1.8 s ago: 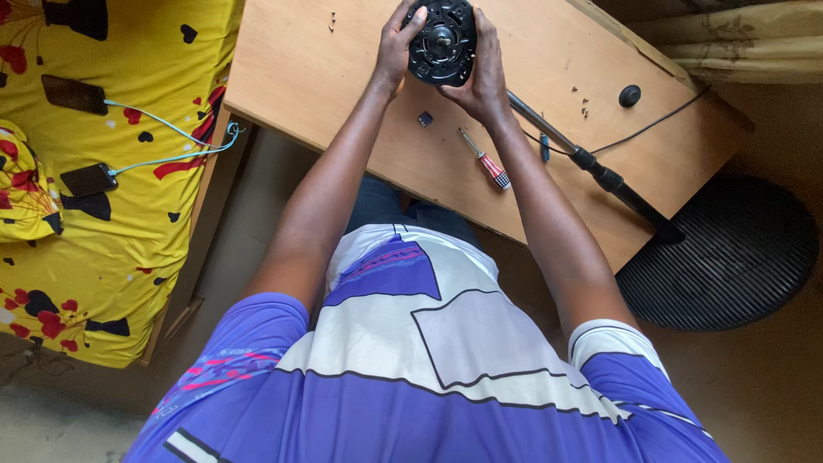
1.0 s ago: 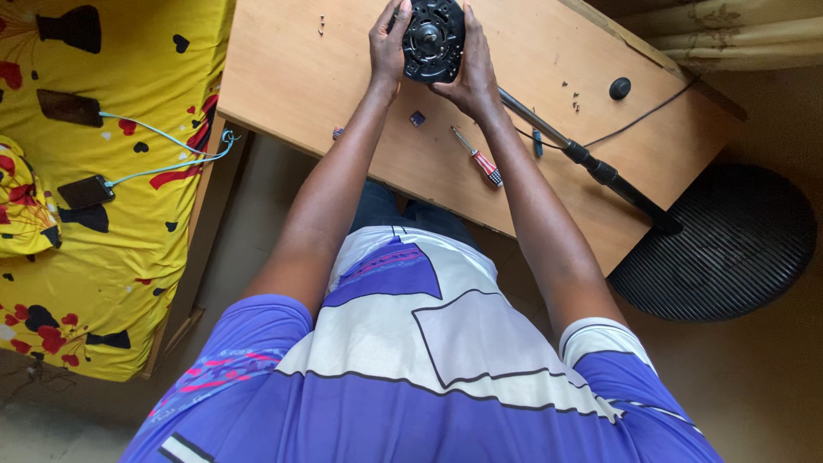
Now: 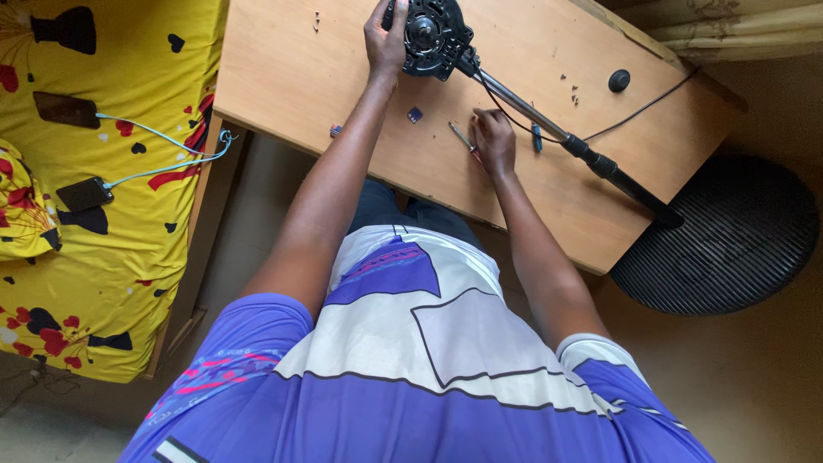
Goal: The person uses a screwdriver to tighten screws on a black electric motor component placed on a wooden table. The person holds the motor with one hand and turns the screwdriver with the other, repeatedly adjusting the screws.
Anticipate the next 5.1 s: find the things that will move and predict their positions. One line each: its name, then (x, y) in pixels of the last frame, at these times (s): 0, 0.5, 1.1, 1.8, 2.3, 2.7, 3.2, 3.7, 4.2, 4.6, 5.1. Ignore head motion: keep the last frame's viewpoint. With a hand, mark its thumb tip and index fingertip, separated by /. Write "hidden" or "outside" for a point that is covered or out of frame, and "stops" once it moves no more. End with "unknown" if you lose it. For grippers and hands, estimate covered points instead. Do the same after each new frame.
red-handled screwdriver: (473, 150) (473, 150) (473, 150) (473, 150) (473, 150) (473, 150) (482, 158) (500, 115) (478, 141) (462, 90) (454, 80)
right hand: (475, 124)/(476, 112) (472, 90)/(472, 89) (437, 18)/(436, 8) (435, 18)/(429, 9) (436, 18)/(434, 4) (470, 29)/(475, 32) (482, 165)/(488, 152) (499, 127)/(504, 117) (477, 146)/(477, 143) (463, 96)/(466, 84) (458, 86)/(460, 75)

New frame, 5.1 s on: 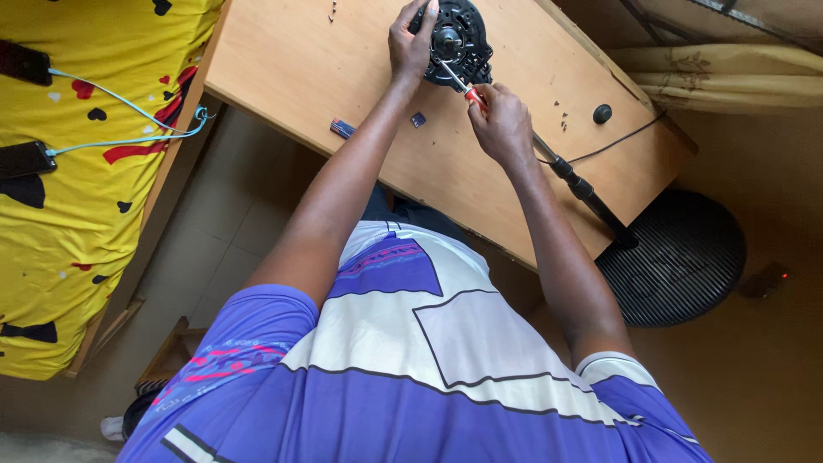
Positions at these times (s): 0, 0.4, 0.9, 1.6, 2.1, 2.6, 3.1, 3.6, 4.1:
red-handled screwdriver: (472, 95) (471, 93) (470, 84) (459, 54) (454, 51) stops
right hand: (474, 102)/(475, 91) (473, 101)/(476, 88) (474, 91)/(478, 86) (457, 56)/(471, 39) (448, 50)/(464, 31) (452, 57)/(471, 28) (453, 66)/(474, 33) (456, 54)/(486, 31) (452, 60)/(461, 28)

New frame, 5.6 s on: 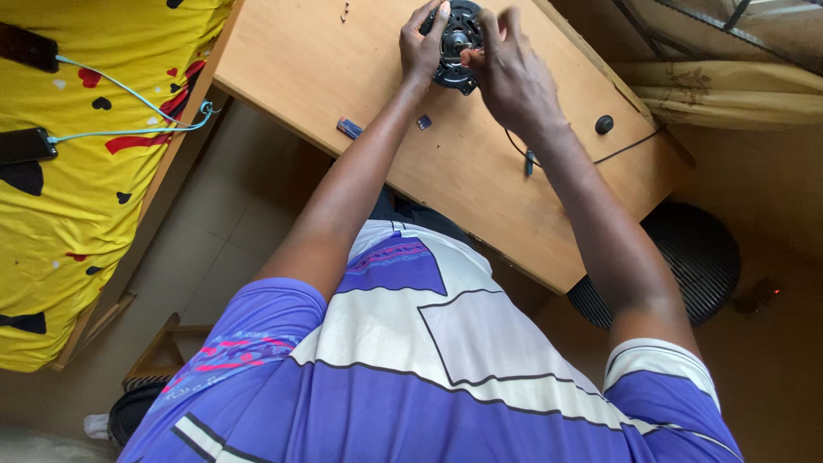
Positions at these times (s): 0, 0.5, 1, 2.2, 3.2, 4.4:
right hand: (468, 59)/(480, 28) (460, 59)/(471, 29) (463, 57)/(474, 35) (476, 55)/(491, 6) (472, 45)/(492, 48) (474, 80)/(480, 67)

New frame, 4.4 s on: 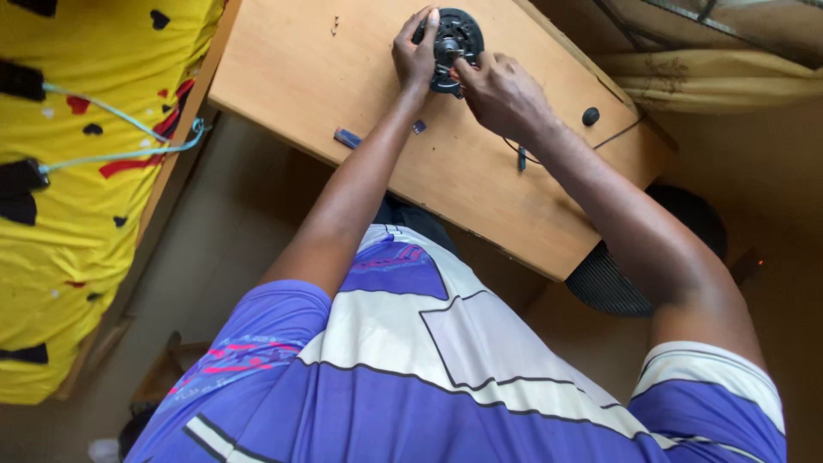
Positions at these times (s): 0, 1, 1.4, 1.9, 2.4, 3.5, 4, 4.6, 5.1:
red-handled screwdriver: (457, 73) (514, 60) (505, 70) (507, 68) (505, 63) (499, 44) (498, 38) stops
right hand: (465, 84)/(470, 72) (517, 69)/(526, 60) (508, 78)/(515, 72) (512, 78)/(518, 69) (508, 77)/(519, 60) (508, 48)/(522, 26) (508, 38)/(530, 19) (493, 38)/(514, 31) (493, 28)/(520, 13)

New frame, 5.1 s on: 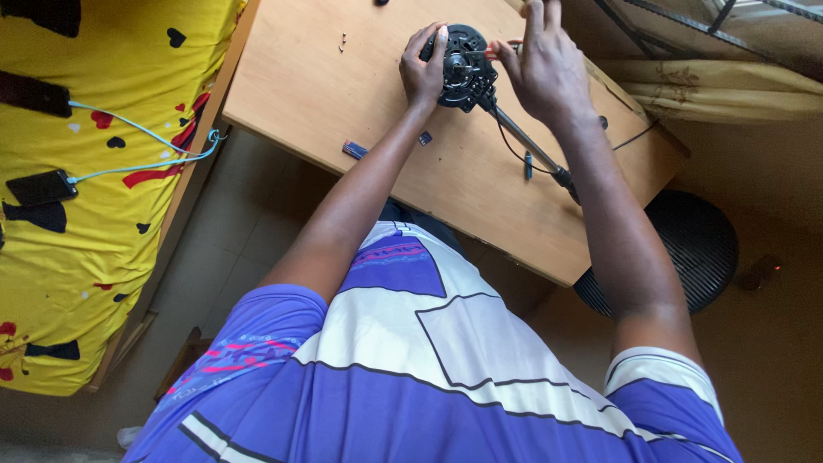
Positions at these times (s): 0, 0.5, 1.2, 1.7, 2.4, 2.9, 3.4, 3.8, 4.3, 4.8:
right hand: (490, 44)/(519, 27) (495, 62)/(511, 39) (504, 56)/(521, 25) (504, 42)/(528, 22) (507, 51)/(527, 26) (507, 45)/(529, 35) (506, 45)/(533, 25) (503, 43)/(532, 17) (501, 55)/(525, 29) (505, 52)/(533, 45)

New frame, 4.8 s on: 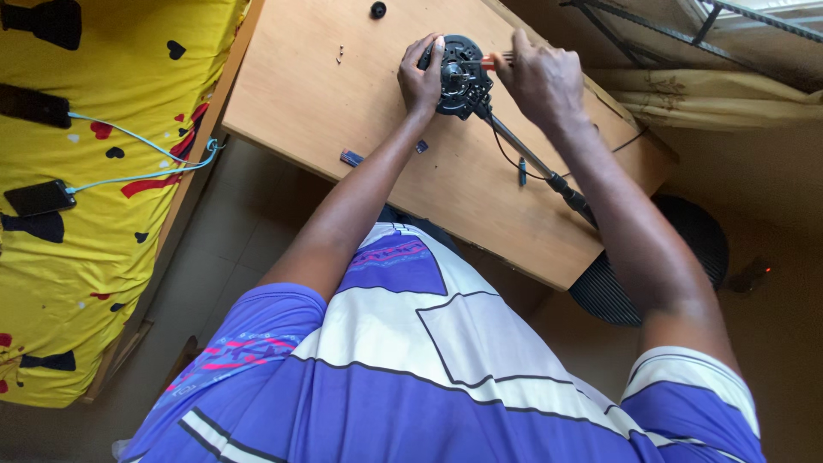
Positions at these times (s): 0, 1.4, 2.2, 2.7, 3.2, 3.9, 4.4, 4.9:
red-handled screwdriver: (490, 62) (499, 65) (498, 65) (494, 66) (497, 63) (494, 69) (497, 64) (512, 188)
right hand: (495, 60)/(521, 54) (510, 57)/(537, 58) (503, 64)/(525, 53) (493, 78)/(510, 62) (501, 71)/(517, 53) (498, 79)/(517, 61) (502, 66)/(527, 49) (510, 204)/(504, 187)

